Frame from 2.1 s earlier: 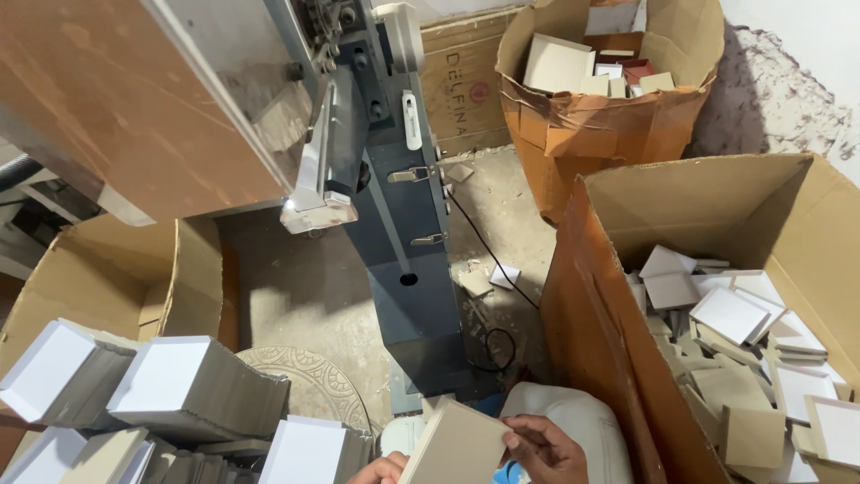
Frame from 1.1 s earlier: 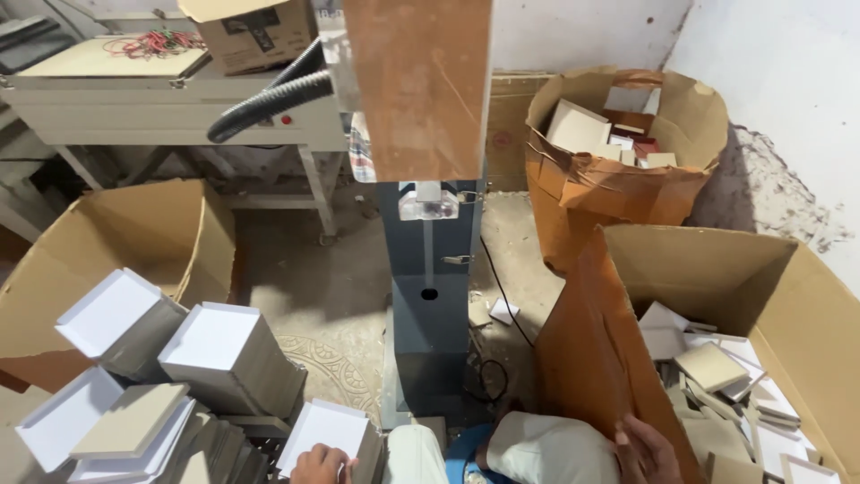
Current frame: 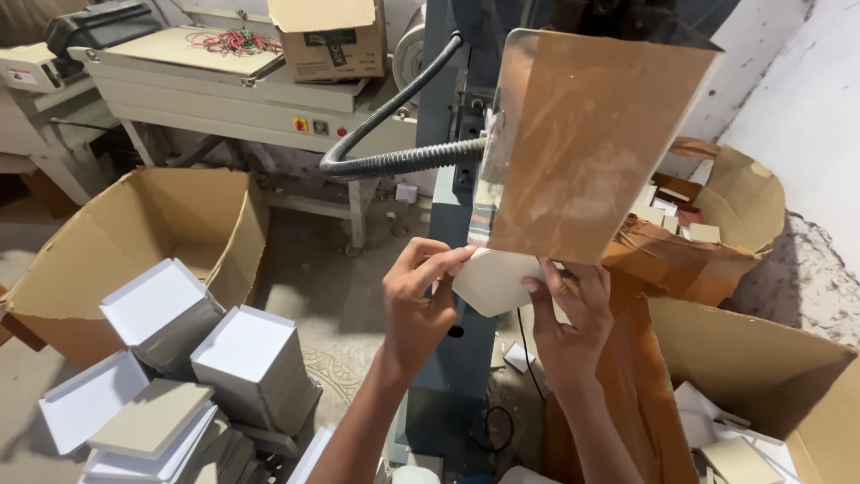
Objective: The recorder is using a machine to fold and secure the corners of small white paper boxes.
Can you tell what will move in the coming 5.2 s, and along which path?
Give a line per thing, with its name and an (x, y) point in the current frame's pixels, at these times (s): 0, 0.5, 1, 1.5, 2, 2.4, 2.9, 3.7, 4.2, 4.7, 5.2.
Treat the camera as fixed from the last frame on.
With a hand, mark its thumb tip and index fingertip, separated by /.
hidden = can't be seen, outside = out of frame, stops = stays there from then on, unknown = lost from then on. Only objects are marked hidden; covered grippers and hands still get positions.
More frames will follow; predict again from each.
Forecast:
small white paper box: (496, 280) (513, 281) (497, 277) (512, 286) (499, 291) (473, 313) (500, 271) (515, 275) (493, 274) (511, 318) (415, 446)
left hand: (451, 269)/(470, 243) (493, 297)/(513, 281) (449, 267)/(463, 243) (470, 284)/(489, 268) (452, 291)/(470, 269) (421, 315)/(433, 298) (454, 253)/(460, 241) (482, 277)/(498, 263) (441, 265)/(454, 243) (475, 363)/(451, 270) outside/(503, 418)
right hand: (530, 281)/(537, 261) (537, 306)/(543, 274) (540, 285)/(538, 260) (562, 293)/(579, 262) (536, 293)/(550, 265) (517, 257)/(536, 239) (540, 280)/(548, 257) (536, 299)/(541, 271) (538, 279)/(542, 257) (540, 365)/(536, 352) (498, 450)/(503, 420)

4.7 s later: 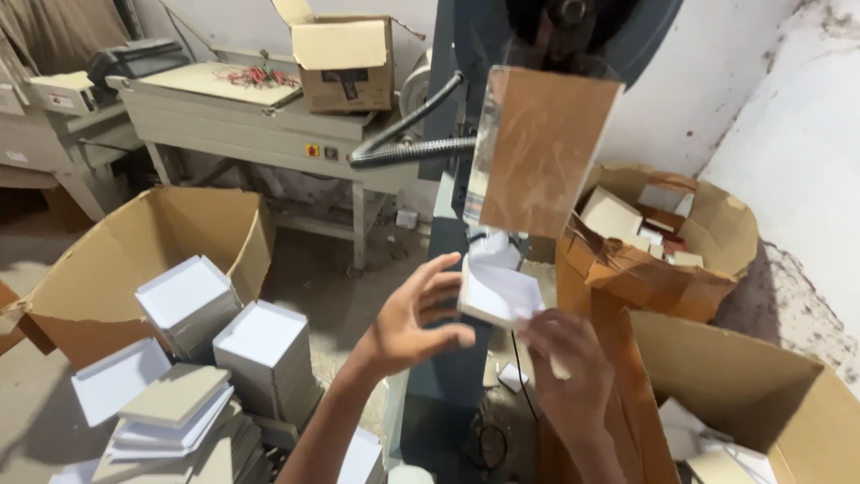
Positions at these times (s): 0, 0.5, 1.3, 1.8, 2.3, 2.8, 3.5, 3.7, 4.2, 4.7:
small white paper box: (501, 294) (415, 408) hidden hidden hidden hidden hidden hidden hidden hidden
small white paper box: (359, 457) (359, 457) (331, 459) (474, 329) (473, 249) (489, 256) (499, 257) (501, 252) (491, 257) (494, 258)
left hand: (470, 327)/(451, 251) (491, 443)/(493, 387) outside (445, 321)/(444, 299) (449, 249)/(460, 228) (472, 263)/(485, 258) (477, 266)/(483, 258) (461, 257)/(473, 244) (459, 249)/(467, 235) (455, 248)/(465, 232)
right hand: (525, 335)/(521, 323) (488, 421)/(493, 394) outside (508, 347)/(518, 308) (508, 266)/(514, 244) (511, 274)/(516, 252) (519, 272)/(529, 248) (523, 269)/(540, 240) (516, 265)/(523, 240) (518, 266)/(524, 243)

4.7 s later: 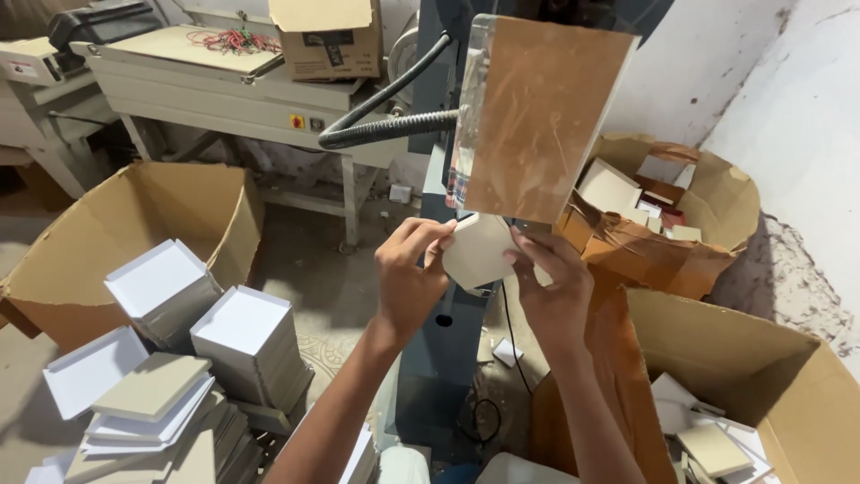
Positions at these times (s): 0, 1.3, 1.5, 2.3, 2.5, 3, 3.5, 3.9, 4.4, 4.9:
small white paper box: (478, 250) (500, 402) (537, 413) hidden hidden hidden hidden hidden hidden hidden
small white paper box: (305, 438) (305, 438) (305, 438) (417, 434) (447, 356) (469, 247) (481, 245) (474, 247) (488, 244) (472, 248)
left hand: (441, 237)/(451, 221) outside/(440, 332) (459, 470)/(433, 351) (378, 437)/(374, 435) (411, 333)/(407, 331) (434, 233)/(450, 211) (452, 249)/(474, 236) (437, 240)/(444, 218) (455, 249)/(468, 236) (431, 241)/(439, 222)
right hand: (508, 254)/(513, 230) outside/(585, 342) outside/(608, 373) (489, 436)/(501, 387) (492, 349)/(496, 319) (507, 244)/(539, 213) (508, 260)/(538, 217) (507, 249)/(547, 212) (512, 256)/(563, 209) (501, 248)/(540, 209)

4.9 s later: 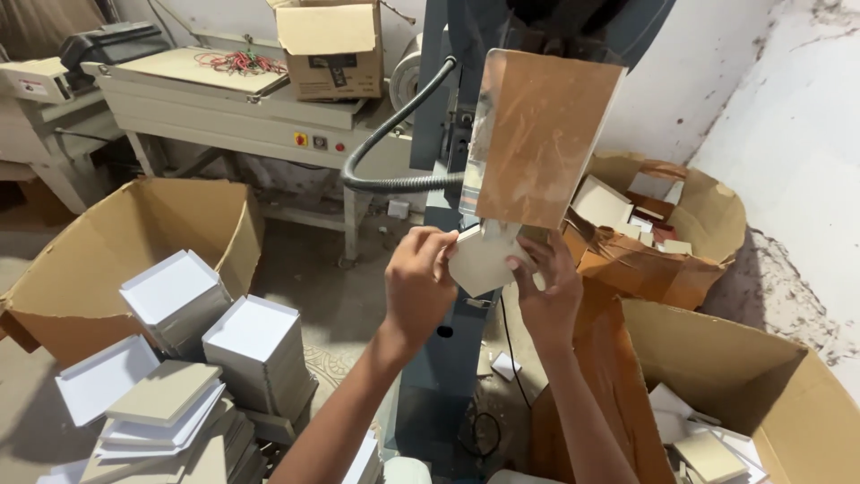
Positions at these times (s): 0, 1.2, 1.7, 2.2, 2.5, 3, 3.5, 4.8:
small white paper box: (484, 259) (533, 335) hidden hidden hidden hidden hidden hidden
small white paper box: (311, 452) (311, 452) (317, 458) (440, 404) (478, 267) (476, 262) (475, 259) (489, 260)
left hand: (444, 252)/(453, 234) (423, 339)/(418, 332) (349, 465)/(345, 466) (415, 376)/(411, 368) (449, 259)/(448, 240) (452, 244)/(461, 228) (439, 255)/(446, 235) (462, 256)/(473, 237)
right hand: (509, 261)/(546, 225) (597, 362)/(605, 347) (661, 480)/(677, 480) (473, 401)/(479, 362) (509, 278)/(516, 253) (508, 265)/(517, 243) (509, 271)/(518, 246) (519, 270)/(525, 246)

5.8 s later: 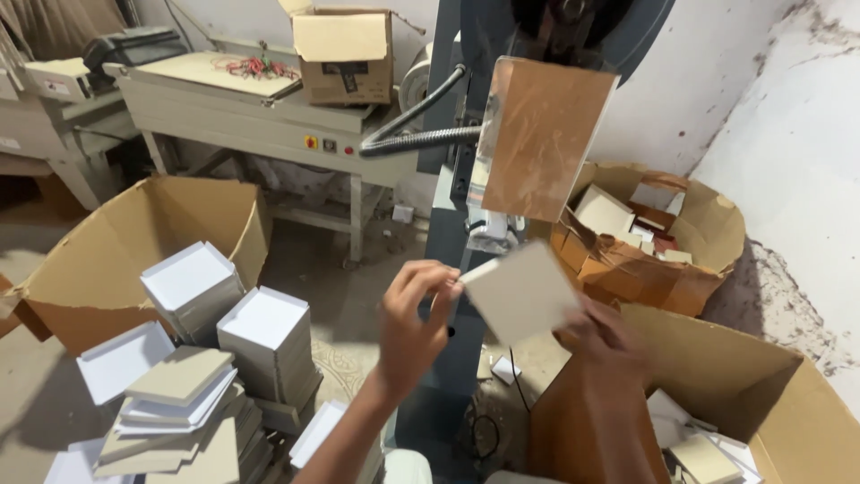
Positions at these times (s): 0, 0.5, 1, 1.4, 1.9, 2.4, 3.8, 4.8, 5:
small white paper box: (320, 436) (330, 447) (484, 271) (488, 241) (496, 229) (482, 233) (482, 240) hidden hidden
small white paper box: hidden hidden (323, 412) (323, 412) (323, 412) (323, 412) (323, 412) (330, 430) (331, 433)
left hand: (448, 283)/(447, 279) (357, 465)/(353, 464) (455, 266)/(450, 246) (459, 235)/(471, 217) (457, 233)/(466, 221) (440, 241)/(454, 217) (447, 241)/(456, 223) (368, 451)/(358, 442) (362, 452)/(355, 447)
right hand: (583, 319)/(588, 302) (649, 483)/(670, 482) (509, 292)/(522, 259) (517, 259)/(521, 238) (523, 254)/(536, 222) (517, 247)/(521, 232) (520, 255)/(527, 227) unknown

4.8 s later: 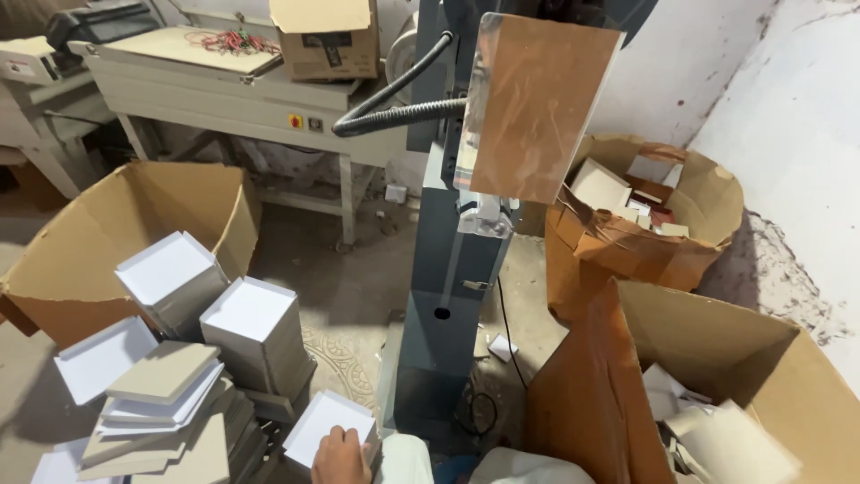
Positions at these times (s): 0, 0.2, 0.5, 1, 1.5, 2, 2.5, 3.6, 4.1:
small white paper box: (329, 429) (330, 432) (338, 428) (484, 266) (487, 235) (483, 230) (502, 238) (481, 234) (566, 309)
left hand: (368, 451)/(358, 441) (362, 452)/(355, 446) (360, 461)/(358, 443) (443, 256)/(446, 238) (451, 227)/(467, 204) (452, 222)/(464, 200) (471, 233)/(487, 221) (439, 232)/(457, 208) (426, 328)/(426, 314)

